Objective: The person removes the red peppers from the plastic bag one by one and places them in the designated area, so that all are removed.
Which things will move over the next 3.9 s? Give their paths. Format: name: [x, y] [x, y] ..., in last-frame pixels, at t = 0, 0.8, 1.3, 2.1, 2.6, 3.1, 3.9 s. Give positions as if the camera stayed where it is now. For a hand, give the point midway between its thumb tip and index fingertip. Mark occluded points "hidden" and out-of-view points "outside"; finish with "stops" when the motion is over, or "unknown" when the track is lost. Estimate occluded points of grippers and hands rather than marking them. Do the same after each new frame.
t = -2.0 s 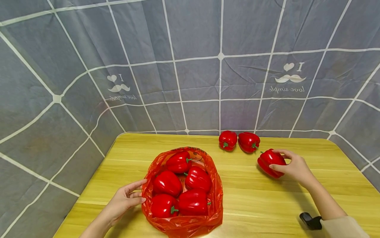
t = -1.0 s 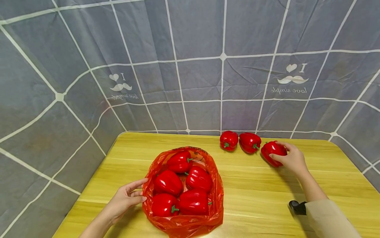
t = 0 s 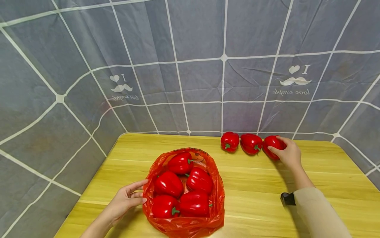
right hand: [273, 142] [269, 139] [271, 140] [266, 141] [241, 151] [215, 174] [195, 203]

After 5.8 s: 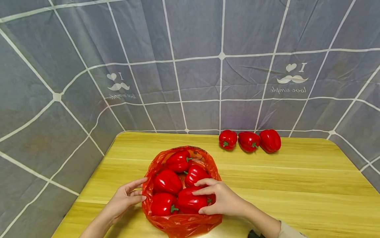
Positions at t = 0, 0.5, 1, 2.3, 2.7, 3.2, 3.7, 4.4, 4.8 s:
red bell pepper: [192, 200] [192, 199] [193, 196] [208, 177] [218, 172] [231, 166] [243, 162] [258, 157] [271, 156]
right hand: [193, 204] [192, 201] [194, 197] [213, 180] [220, 175] [234, 168] [246, 164] [261, 160] [274, 159]

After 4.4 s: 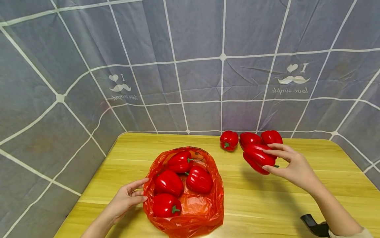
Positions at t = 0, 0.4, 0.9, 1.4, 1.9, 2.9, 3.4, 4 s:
red bell pepper: [259, 158] [272, 157] [286, 156] [294, 157] [299, 159] [297, 158] [297, 153] [295, 148]
right hand: [262, 161] [275, 159] [289, 157] [297, 157] [301, 159] [299, 155] [298, 151] [295, 145]

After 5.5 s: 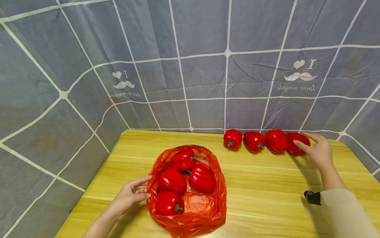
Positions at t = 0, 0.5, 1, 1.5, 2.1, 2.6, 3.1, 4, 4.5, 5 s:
right hand: [299, 137] [286, 138] [263, 146] [237, 159] [210, 172] [202, 177] [200, 179] [197, 183] stops

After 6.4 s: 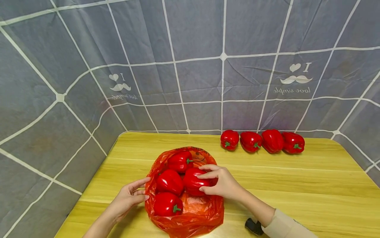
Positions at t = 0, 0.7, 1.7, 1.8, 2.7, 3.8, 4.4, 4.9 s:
red bell pepper: [198, 181] [201, 174] [217, 164] [220, 163] [238, 162] [238, 159] stops
right hand: [197, 184] [202, 177] [219, 168] [221, 167] [240, 164] [237, 159] stops

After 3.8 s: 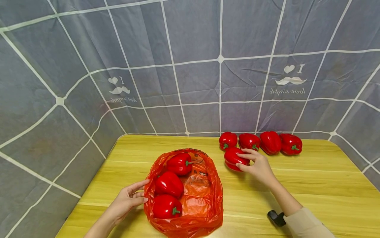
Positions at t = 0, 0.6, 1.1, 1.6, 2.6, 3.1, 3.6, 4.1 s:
right hand: [236, 160] [235, 161] [234, 162] [234, 163] [236, 160] [234, 155] [224, 149] [209, 148]

